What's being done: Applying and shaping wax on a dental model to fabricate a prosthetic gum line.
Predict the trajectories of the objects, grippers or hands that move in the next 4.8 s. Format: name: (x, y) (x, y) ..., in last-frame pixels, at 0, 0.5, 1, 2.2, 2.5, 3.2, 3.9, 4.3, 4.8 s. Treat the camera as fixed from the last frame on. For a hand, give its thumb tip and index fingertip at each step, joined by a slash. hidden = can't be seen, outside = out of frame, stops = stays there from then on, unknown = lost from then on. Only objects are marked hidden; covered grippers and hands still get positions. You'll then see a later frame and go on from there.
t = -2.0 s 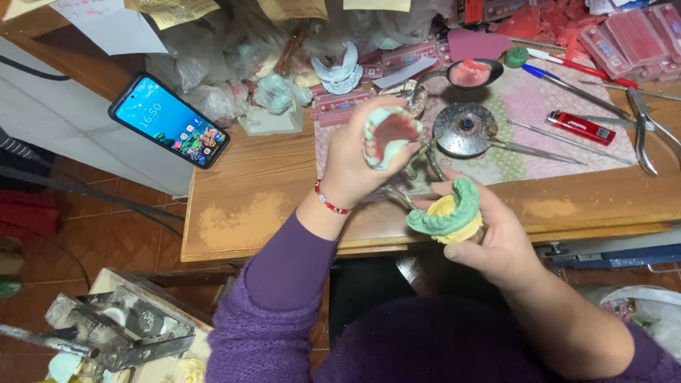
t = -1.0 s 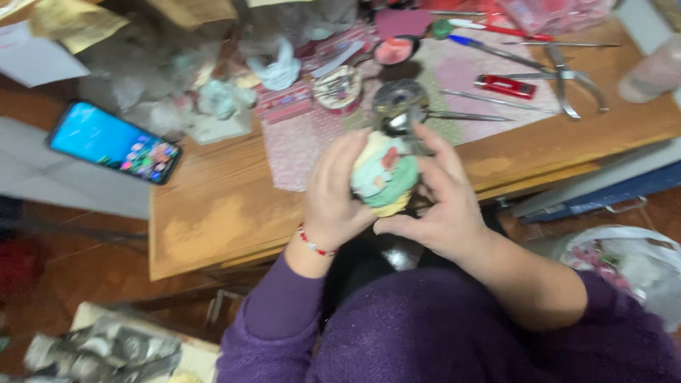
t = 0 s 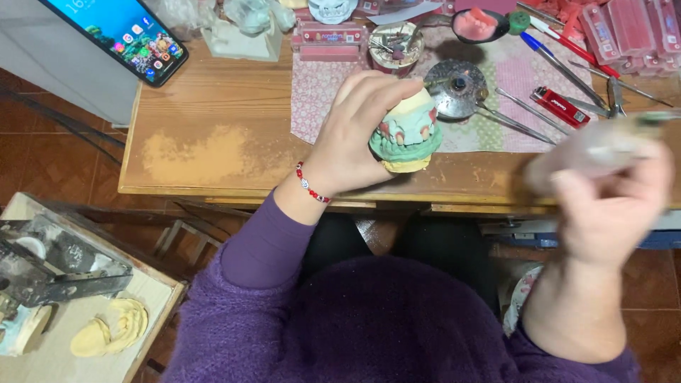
dental model on metal articulator: (405, 130) (405, 131) (406, 134) (406, 139) (419, 146) (390, 152) (396, 170) (404, 161) (427, 151)
translucent plastic alcohol torch bottle: (588, 155) (460, 169) (470, 170) outside stops
left hand: (421, 152)/(419, 84) (423, 157)/(418, 87) (423, 161)/(415, 92) (415, 171)/(410, 95) (391, 178)/(413, 109) (387, 127)/(382, 99) (392, 148)/(392, 129) (397, 131)/(413, 118) (430, 180)/(439, 101)
right hand: (563, 176)/(614, 136) (447, 200)/(472, 145) (443, 183)/(496, 145) (406, 199)/(439, 119) (421, 183)/(446, 119) (416, 213)/(435, 127) (404, 219)/(426, 139) (399, 206)/(429, 133) (431, 201)/(452, 127)

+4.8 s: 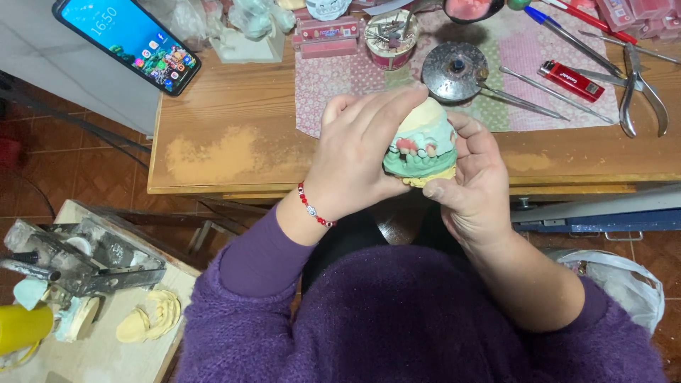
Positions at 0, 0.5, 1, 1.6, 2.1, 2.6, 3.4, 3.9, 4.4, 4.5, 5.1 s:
dental model on metal articulator: (420, 143) (413, 147) (388, 144) (387, 140) (392, 141) (391, 140) (390, 140) (391, 140) (386, 139) (383, 140) (374, 140)
double-ended metal wax spatula: (557, 95) (557, 95) (557, 95) (561, 109) (531, 140) (520, 121) (520, 122) (524, 106) (515, 8) outside outside
left hand: (427, 171)/(424, 91) (423, 177)/(418, 93) (399, 169)/(384, 103) (399, 163)/(382, 101) (402, 165)/(383, 100) (404, 165)/(385, 100) (404, 167)/(385, 102) (398, 165)/(383, 101) (398, 165)/(378, 101) (397, 166)/(375, 101) (387, 167)/(366, 103)
right hand: (425, 193)/(446, 117) (421, 213)/(452, 117) (607, 120)/(599, 106) (608, 131)/(604, 113) (464, 150)/(461, 140) (447, 135)/(462, 123) (444, 135)/(460, 124) (447, 131)/(462, 120) outside outside (551, 10)/outside

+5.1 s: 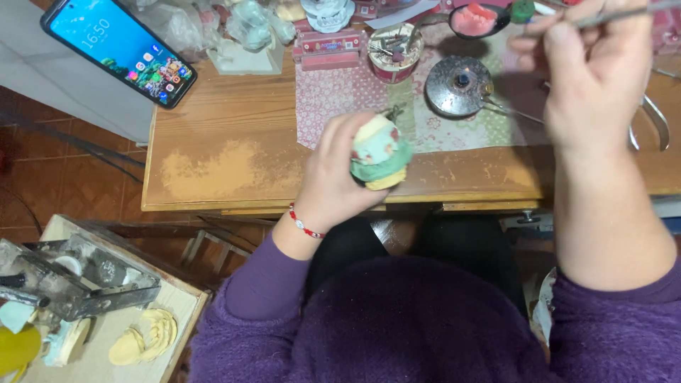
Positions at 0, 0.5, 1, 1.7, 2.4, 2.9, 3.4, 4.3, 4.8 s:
dental model on metal articulator: (380, 152) (360, 155) (357, 155) (361, 160) (364, 161) (365, 154) (369, 156) stops
translucent plastic alcohol torch bottle: hidden outside (626, 155) (427, 167) (473, 152) outside hidden hidden hidden
double-ended metal wax spatula: (606, 17) hidden hidden (473, 185) (514, 182) hidden hidden (491, 144) (487, 134)
left hand: (392, 178)/(372, 115) (376, 180)/(348, 119) (380, 179)/(344, 119) (384, 182)/(349, 124) (384, 185)/(350, 128) (391, 188)/(349, 122) (385, 198)/(351, 124) stops
right hand: (561, 24)/(579, 9) outside unknown

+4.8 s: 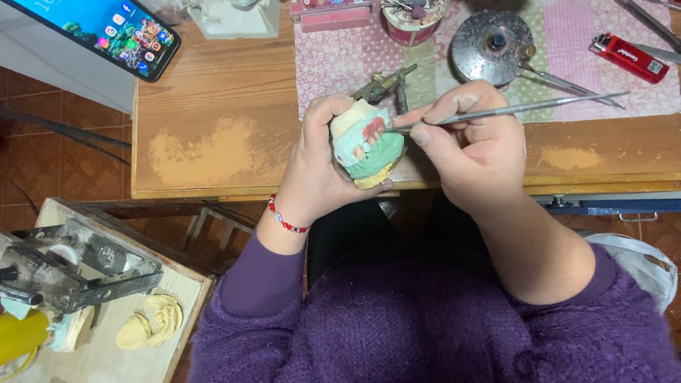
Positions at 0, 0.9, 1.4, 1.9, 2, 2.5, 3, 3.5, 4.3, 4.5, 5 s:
double-ended metal wax spatula: (505, 111) (507, 121) (509, 114) (512, 86) (518, 87) (510, 96) (505, 101) (504, 104) (504, 111) (505, 113) (508, 99)
right hand: (421, 133)/(440, 121) (419, 133)/(440, 123) (416, 128)/(432, 119) (421, 123)/(437, 107) (424, 127)/(443, 107) (420, 129)/(440, 109) (416, 134)/(436, 118) (414, 134)/(436, 120) (417, 133)/(437, 118) (416, 130)/(435, 120) (418, 133)/(431, 119)

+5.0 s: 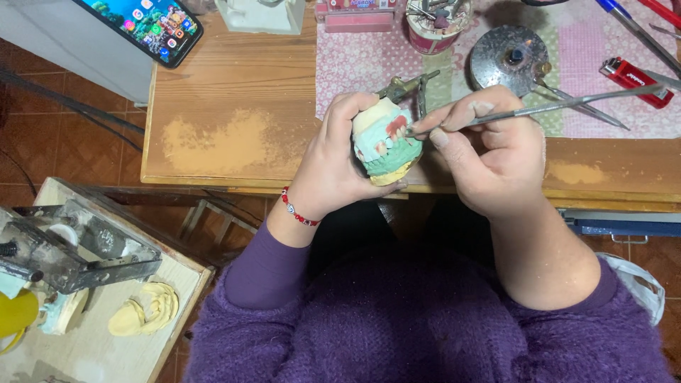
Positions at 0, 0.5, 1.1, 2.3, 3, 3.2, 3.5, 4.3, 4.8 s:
double-ended metal wax spatula: (534, 110) (527, 126) (529, 122) (529, 138) (531, 107) (527, 104) (538, 114) (524, 130) (538, 116)
right hand: (441, 136)/(457, 123) (432, 140)/(456, 128) (434, 143)/(453, 131) (430, 140)/(448, 134) (436, 137)/(456, 121) (437, 138)/(454, 123) (444, 146)/(464, 132) (431, 155)/(450, 141) (442, 145)/(462, 133)

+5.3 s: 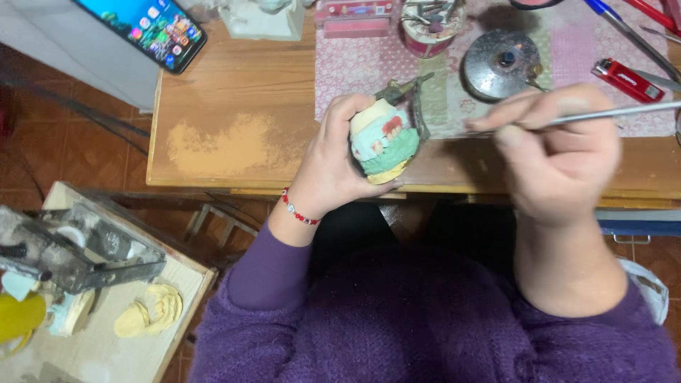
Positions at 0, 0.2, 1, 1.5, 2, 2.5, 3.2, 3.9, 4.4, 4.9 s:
dental model on metal articulator: (383, 139) (381, 141) (388, 135) (393, 132) (373, 126) (271, 103) (341, 116) (419, 108) (422, 118) (430, 127)
translucent plastic alcohol torch bottle: hidden hidden outside outside outside outside outside outside (512, 153) (506, 149)
double-ended metal wax spatula: (580, 118) outside outside outside (646, 100) (636, 108) stops
right hand: (503, 130)/(537, 118) (657, 163)/outside outside outside (662, 118)/(668, 95) (359, 193)/(355, 133) (638, 206)/outside outside (492, 193)/(531, 124) (467, 179)/(524, 118)

